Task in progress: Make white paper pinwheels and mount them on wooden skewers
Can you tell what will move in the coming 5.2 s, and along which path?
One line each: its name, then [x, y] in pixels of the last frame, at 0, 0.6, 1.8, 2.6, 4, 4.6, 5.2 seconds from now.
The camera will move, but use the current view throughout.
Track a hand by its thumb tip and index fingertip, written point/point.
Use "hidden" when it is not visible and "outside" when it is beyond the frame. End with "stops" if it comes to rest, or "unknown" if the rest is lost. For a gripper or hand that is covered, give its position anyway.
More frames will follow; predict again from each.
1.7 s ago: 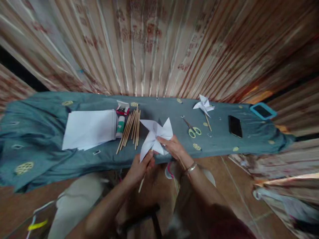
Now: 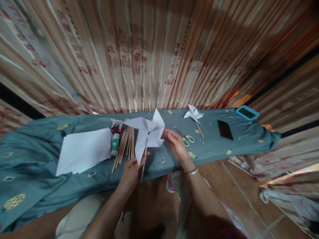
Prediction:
white paper pinwheel on a wooden skewer: [149, 134] [149, 131] [148, 123] [158, 129] [154, 127] [158, 127] [151, 131]
left hand: [148, 156]/[148, 155] [148, 154]/[147, 149] [146, 153]/[144, 149] [149, 161]/[146, 158] [149, 162]/[148, 157] [148, 155]/[146, 152] [149, 149]/[146, 147]
right hand: [167, 133]/[164, 130] [159, 141]/[154, 143] [140, 168]/[140, 172] [176, 138]/[172, 124] [174, 130]/[168, 132] [148, 154]/[149, 156] [146, 159]/[149, 160]

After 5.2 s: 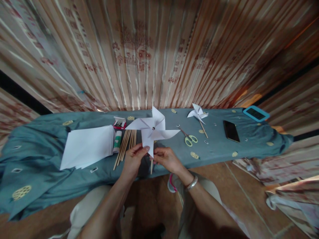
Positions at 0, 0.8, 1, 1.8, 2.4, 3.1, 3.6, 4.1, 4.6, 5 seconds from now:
white paper pinwheel on a wooden skewer: [153, 129] [154, 132] [151, 133] [147, 132] [147, 132] [145, 131] [151, 134] [146, 125] [166, 110] [194, 107]
left hand: [150, 147]/[148, 145] [151, 153]/[151, 150] [153, 153]/[151, 152] [148, 152]/[147, 149] [152, 153]/[150, 149] [148, 150]/[146, 148] [152, 154]/[150, 152] [150, 147]/[149, 145] [157, 143]/[155, 139] [161, 149]/[159, 145]
right hand: [148, 157]/[151, 159] [147, 158]/[148, 162] [147, 162]/[148, 162] [154, 155]/[155, 153] [150, 157]/[152, 154] [159, 148]/[160, 145] [173, 137]/[173, 133] [155, 159]/[154, 156] [171, 143]/[169, 144] [202, 130]/[200, 130]

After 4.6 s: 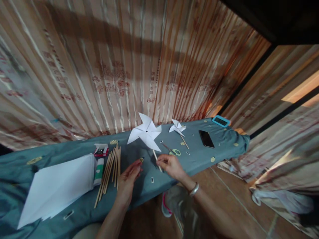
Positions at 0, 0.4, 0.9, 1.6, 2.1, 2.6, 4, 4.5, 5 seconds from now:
white paper pinwheel on a wooden skewer: [147, 132] [173, 125] [172, 127] [171, 129] stops
square sheet of white paper: [67, 181] [67, 181] [67, 181] [67, 181] [67, 181] [68, 182] [105, 176] [146, 176] [141, 171]
left hand: [141, 166]/[140, 161] [145, 171]/[145, 167] [145, 174]/[145, 170] [133, 188]/[136, 185] [102, 193]/[107, 186] [80, 198]/[85, 192] [115, 191]/[118, 190] [142, 194]/[147, 182] [139, 189]/[138, 173]
right hand: [156, 162]/[155, 163] [183, 143]/[182, 144] [181, 143]/[181, 143] [139, 171]/[137, 175] [124, 167]/[121, 165] [124, 169]/[120, 166] [132, 172]/[128, 158] [163, 180]/[151, 176] [150, 167]/[147, 167]

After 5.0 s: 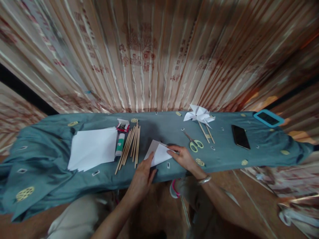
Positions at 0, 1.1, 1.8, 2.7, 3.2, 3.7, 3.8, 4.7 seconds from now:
square sheet of white paper: [159, 153] [154, 153] [153, 152] [153, 155] [161, 160] [161, 159] stops
left hand: [154, 169]/[155, 154] [158, 177]/[161, 164] [157, 179]/[160, 165] [158, 179]/[162, 166] [158, 178]/[163, 167] [155, 175]/[160, 167] [155, 175]/[160, 166] [158, 177]/[164, 167]
right hand: [168, 152]/[164, 151] [162, 145]/[159, 143] [161, 146]/[157, 142] [156, 151]/[157, 143] [168, 157]/[168, 155] [168, 155]/[166, 150] [168, 155]/[166, 151] [169, 154]/[167, 149]

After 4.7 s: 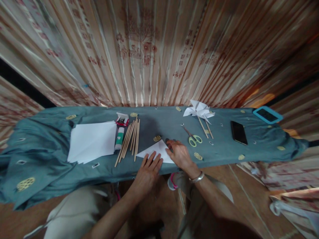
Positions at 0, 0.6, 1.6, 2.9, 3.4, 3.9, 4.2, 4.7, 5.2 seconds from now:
left hand: [157, 170]/[163, 160] [150, 172]/[162, 161] [150, 175]/[159, 161] [159, 171]/[164, 162] unknown
right hand: [168, 148]/[166, 143] [165, 156]/[158, 151] [167, 154]/[163, 150] [159, 144]/[157, 146] stops

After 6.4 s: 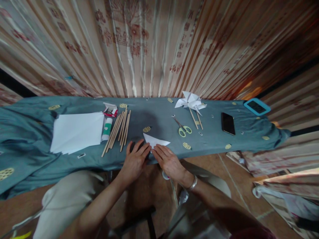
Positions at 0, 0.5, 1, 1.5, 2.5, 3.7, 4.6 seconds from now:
square sheet of white paper: [155, 142] [154, 144] [154, 144] [153, 143] [141, 138] [140, 130] [144, 146]
left hand: [145, 157]/[153, 148] [143, 158]/[152, 148] [144, 161]/[153, 152] [146, 162]/[153, 151] [140, 147]/[139, 154] [132, 133]/[140, 143] [139, 142]/[140, 141]
right hand: [157, 159]/[151, 152] [169, 155]/[162, 148] [170, 148]/[163, 147] [161, 140]/[162, 140] [148, 137]/[150, 138] [152, 136]/[151, 137] [154, 141]/[151, 136]

